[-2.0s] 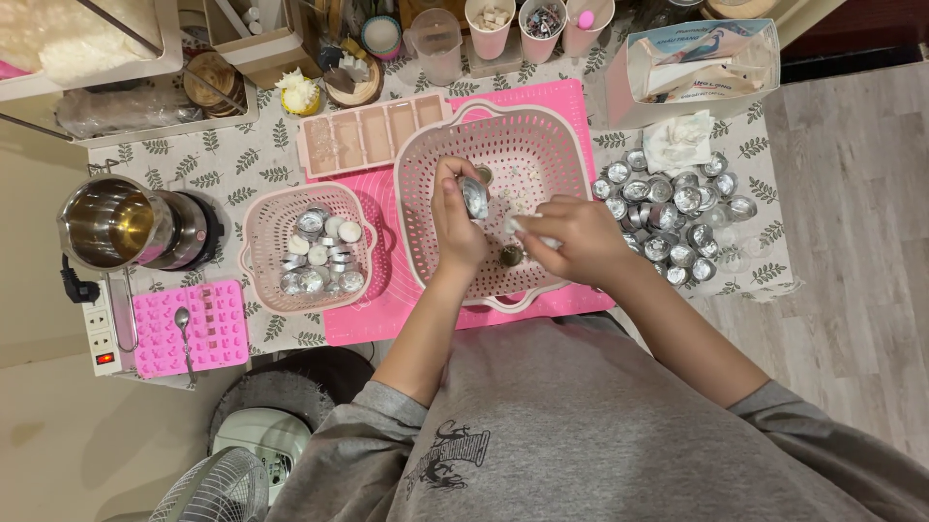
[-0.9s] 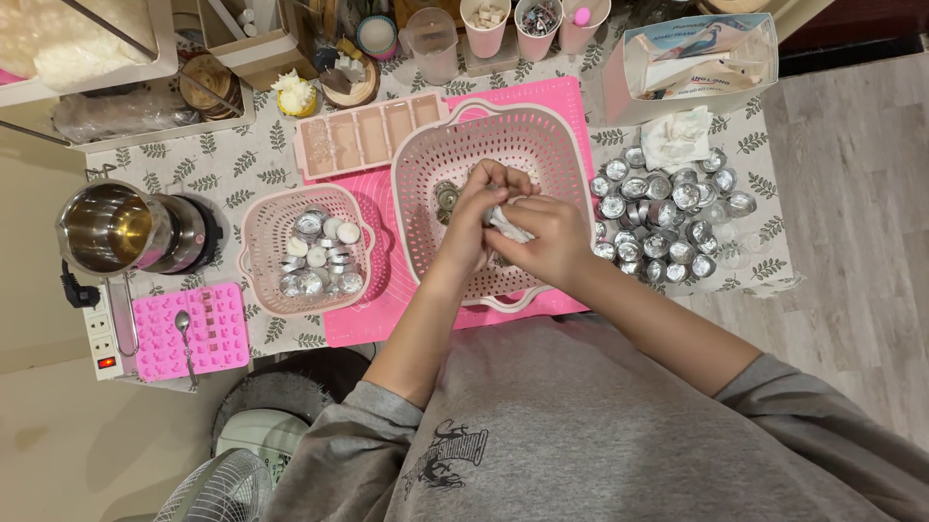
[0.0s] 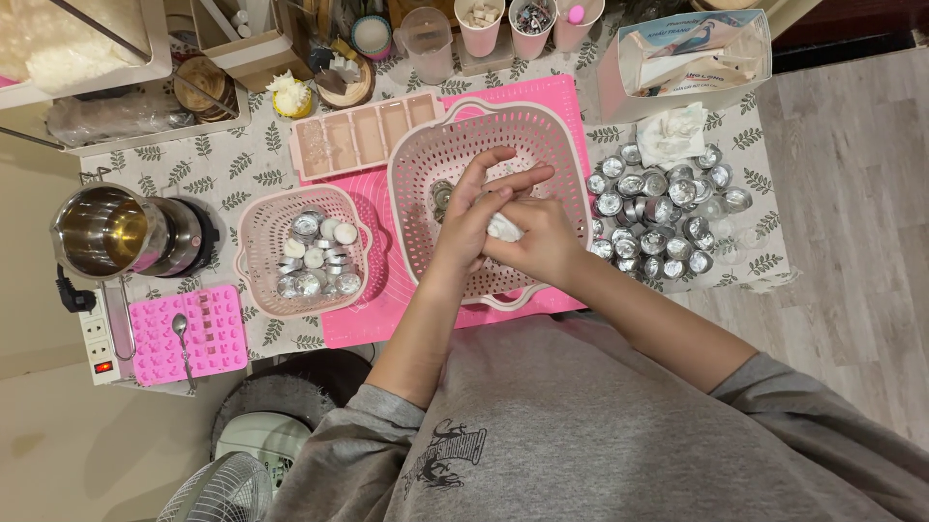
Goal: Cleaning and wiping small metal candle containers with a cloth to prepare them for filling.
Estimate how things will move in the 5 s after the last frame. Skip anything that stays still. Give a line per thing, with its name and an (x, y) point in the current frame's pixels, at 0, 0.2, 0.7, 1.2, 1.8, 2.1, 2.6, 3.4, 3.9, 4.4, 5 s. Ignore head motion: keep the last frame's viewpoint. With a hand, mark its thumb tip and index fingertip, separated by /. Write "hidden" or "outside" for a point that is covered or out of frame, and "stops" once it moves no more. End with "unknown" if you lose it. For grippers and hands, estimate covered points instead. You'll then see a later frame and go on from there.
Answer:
small silver metal candle cup: hidden (472, 211) (484, 216) (472, 183) (490, 192) (487, 202) (481, 203) hidden hidden (474, 215) (481, 210)
white wiping cloth: (504, 226) (517, 218) (529, 205) (537, 195) (555, 186) (535, 216) (502, 218) (498, 222) (509, 232) (533, 209) (559, 191)
left hand: (508, 189)/(512, 155) (477, 177)/(494, 151) (467, 178)/(491, 194) (441, 168)/(490, 158) (465, 192)/(494, 171) (465, 182)/(497, 179) (473, 189)/(497, 191) (486, 203)/(511, 172) (485, 217)/(511, 182) (461, 203)/(495, 173) (431, 172)/(491, 192)
right hand: (484, 238)/(490, 217) (493, 249)/(497, 213) (539, 188)/(523, 191) (562, 173)/(532, 173) (545, 192)/(563, 172) (536, 219)/(522, 194) (526, 252)/(486, 201) (496, 243)/(491, 238) (498, 231)/(502, 240) (544, 200)/(535, 210) (552, 195)/(539, 168)

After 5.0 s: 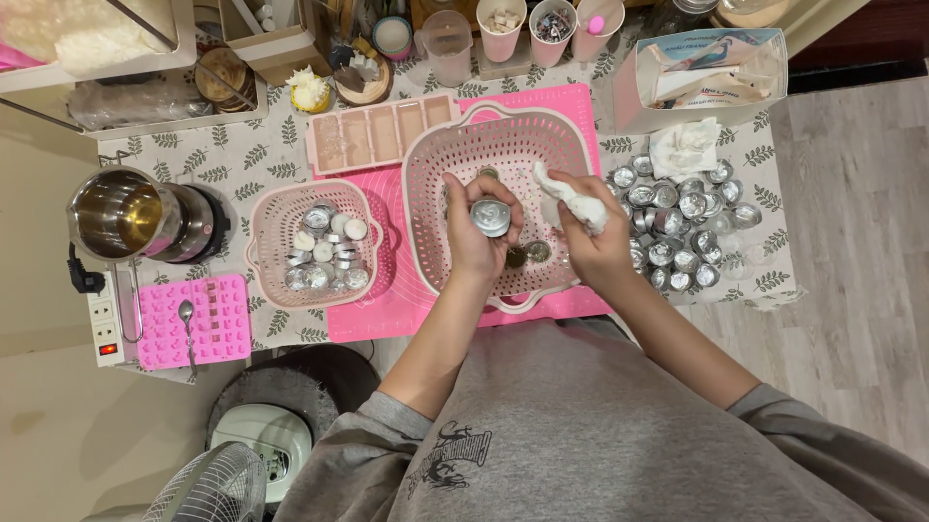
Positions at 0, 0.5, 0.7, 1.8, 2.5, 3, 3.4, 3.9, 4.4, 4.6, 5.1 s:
small silver metal candle cup: (491, 216) (487, 200) (482, 201) (484, 204) (581, 202) (662, 179) hidden hidden hidden hidden hidden
white wiping cloth: (569, 200) (568, 190) (568, 195) (569, 207) (751, 230) (797, 298) (784, 288) (623, 229) (505, 234) (487, 241) (485, 241)
left hand: (444, 176)/(501, 198) (454, 176)/(495, 179) (452, 183)/(486, 165) (462, 188)/(492, 158) (582, 182)/(589, 166) (651, 200)/(674, 187) (682, 191)/(683, 176) (594, 229)/(592, 234) (461, 215)/(469, 215) (452, 225)/(464, 213) (464, 247)/(462, 242)
right hand: (562, 203)/(551, 177) (560, 195)/(543, 175) (565, 197)/(550, 179) (570, 204)/(562, 193) (746, 232)/(761, 216) (793, 303)/(792, 296) (769, 290)/(776, 282) (628, 232)/(626, 222) (529, 212)/(506, 212) (490, 225)/(472, 224) (493, 208)/(480, 215)

